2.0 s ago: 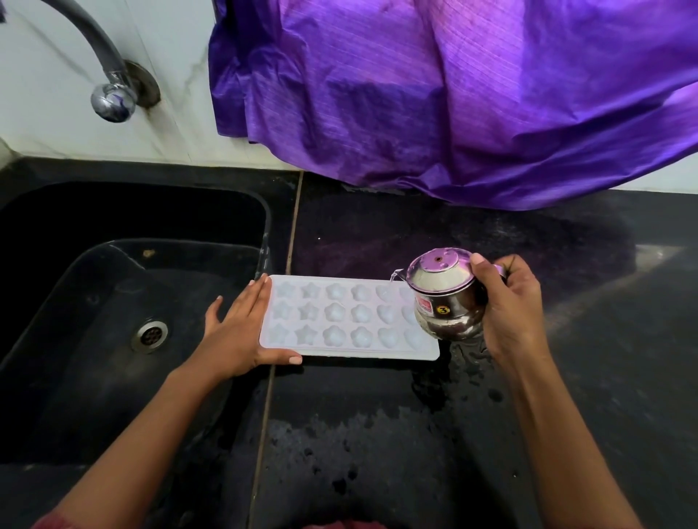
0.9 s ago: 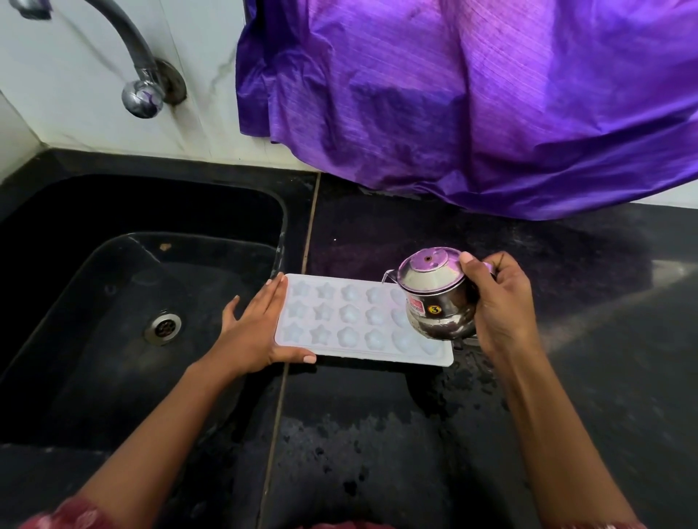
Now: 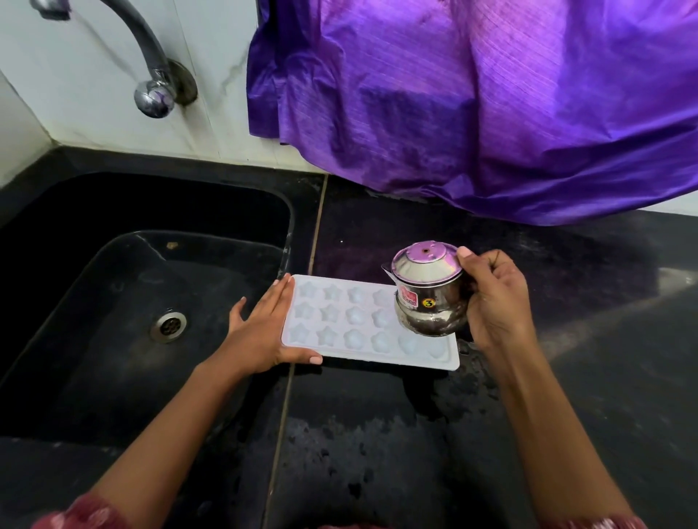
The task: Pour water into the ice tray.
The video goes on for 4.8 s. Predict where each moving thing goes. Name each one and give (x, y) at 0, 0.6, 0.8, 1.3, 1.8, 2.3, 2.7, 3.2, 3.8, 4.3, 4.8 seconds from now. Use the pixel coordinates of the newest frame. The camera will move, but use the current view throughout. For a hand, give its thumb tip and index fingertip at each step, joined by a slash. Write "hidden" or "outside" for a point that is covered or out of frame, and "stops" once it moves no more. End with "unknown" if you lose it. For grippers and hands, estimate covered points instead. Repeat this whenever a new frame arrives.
small steel pot with lid and spout: (430, 289) (423, 290) (422, 291) (409, 282) (393, 282) (390, 284) (383, 279) (365, 278) (365, 277) (417, 282) (487, 324)
right hand: (461, 248)/(481, 266) (447, 245)/(470, 265) (445, 245)/(470, 265) (441, 238)/(461, 256) (411, 236)/(434, 252) (407, 238)/(431, 254) (410, 235)/(433, 251) (380, 232)/(404, 245) (379, 231)/(404, 245) (449, 237)/(474, 257) (520, 286)/(550, 308)

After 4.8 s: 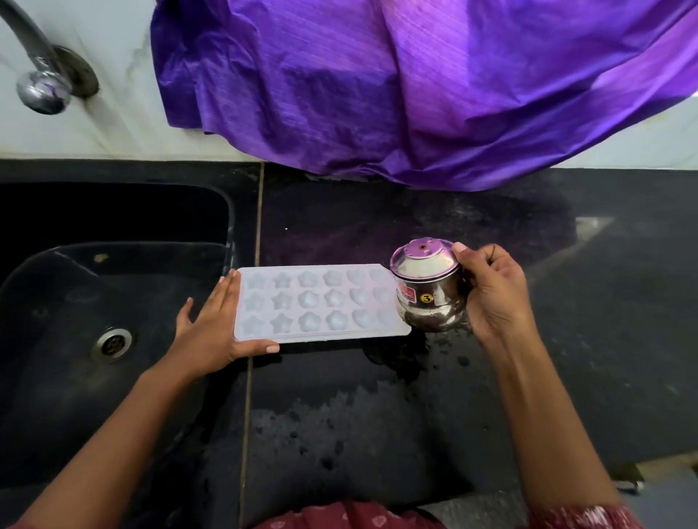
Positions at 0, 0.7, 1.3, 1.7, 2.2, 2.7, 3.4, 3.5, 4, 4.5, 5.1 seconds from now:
small steel pot with lid and spout: (428, 285) (439, 298) (436, 293) (419, 295) (417, 294) (417, 292) (395, 290) (393, 290) (393, 289) (376, 286) (368, 285)
right hand: (452, 245)/(478, 261) (461, 259)/(489, 276) (463, 253)/(489, 271) (440, 250)/(468, 268) (435, 251)/(463, 266) (440, 248)/(467, 265) (409, 243)/(436, 257) (407, 243)/(436, 257) (406, 243)/(435, 257) (393, 239)/(420, 252) (377, 236)/(406, 249)

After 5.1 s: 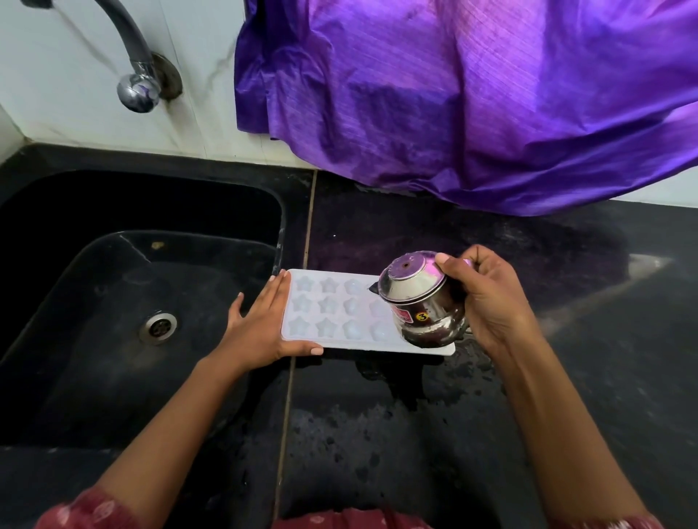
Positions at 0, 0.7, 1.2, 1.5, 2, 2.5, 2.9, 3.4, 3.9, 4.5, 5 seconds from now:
small steel pot with lid and spout: (422, 300) (410, 293) (390, 292) (390, 291) (384, 289) (362, 288) (359, 288) (395, 295) (485, 334) (504, 357) (502, 356)
right hand: (436, 253)/(467, 269) (433, 247)/(459, 263) (402, 246)/(429, 260) (400, 245)/(429, 259) (402, 242)/(429, 257) (370, 241)/(397, 252) (366, 242)/(393, 253) (417, 248)/(445, 265) (514, 291)/(551, 315) (531, 314)/(566, 339) (527, 313)/(562, 337)

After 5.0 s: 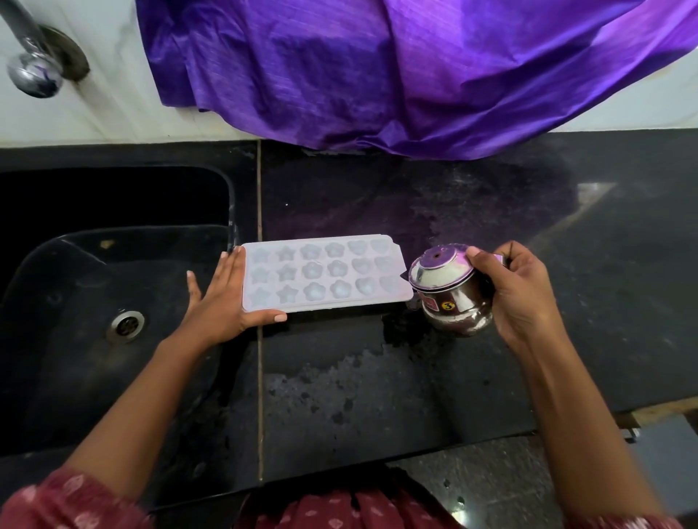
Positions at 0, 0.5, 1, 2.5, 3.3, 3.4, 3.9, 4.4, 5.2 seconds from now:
small steel pot with lid and spout: (449, 290) (438, 285) (423, 282) (397, 279) (371, 278) (370, 277) (366, 276) (352, 273) (336, 273)
right hand: (467, 246)/(498, 262) (459, 241)/(490, 256) (438, 236)/(469, 252) (408, 230)/(439, 242) (379, 229)/(410, 239) (378, 229)/(409, 239) (374, 228)/(403, 239) (362, 222)/(391, 232) (340, 225)/(369, 234)

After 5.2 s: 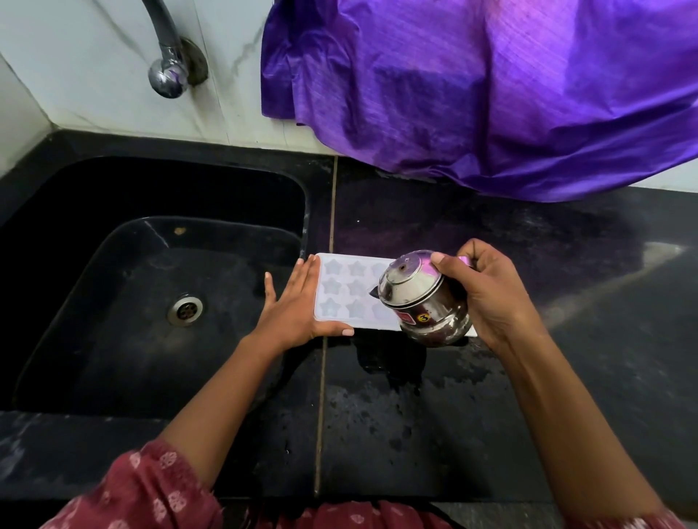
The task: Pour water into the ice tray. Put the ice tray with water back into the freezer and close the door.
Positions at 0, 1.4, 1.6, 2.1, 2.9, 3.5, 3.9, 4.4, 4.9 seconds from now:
white ice tray: (365, 296) (365, 296) (365, 296) (365, 296) (365, 296) (365, 296) (365, 296) (424, 292) (409, 308)
small steel pot with lid and spout: (424, 299) (394, 290) (392, 290) (388, 270) (378, 211) stops
left hand: (354, 330)/(316, 253) (355, 327)/(315, 252) (355, 327)/(315, 252) (379, 295)/(352, 229) (380, 217)/(359, 190) (364, 221)/(340, 185) (326, 249)/(313, 223) (320, 276)/(307, 253) (298, 288)/(283, 263)
right hand: (432, 252)/(464, 266) (395, 245)/(430, 253) (403, 244)/(434, 255) (418, 233)/(443, 247) (409, 188)/(411, 192) (409, 195)/(411, 190) (433, 255)/(435, 242) (445, 287)/(450, 267) (429, 288)/(435, 265)

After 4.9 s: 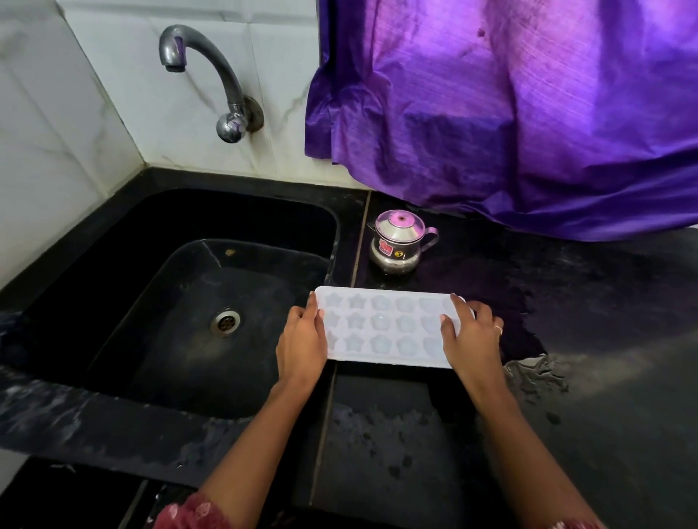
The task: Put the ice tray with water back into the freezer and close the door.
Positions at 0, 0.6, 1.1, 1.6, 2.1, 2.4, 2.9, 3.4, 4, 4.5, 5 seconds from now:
white ice tray: (390, 325) (305, 358) (170, 481) outside outside hidden hidden hidden hidden hidden hidden
left hand: (317, 308)/(307, 284) (191, 375)/(189, 352) outside outside unknown
right hand: (445, 318)/(454, 297) (361, 340)/(376, 312) (234, 428)/(233, 391) outside outside unknown

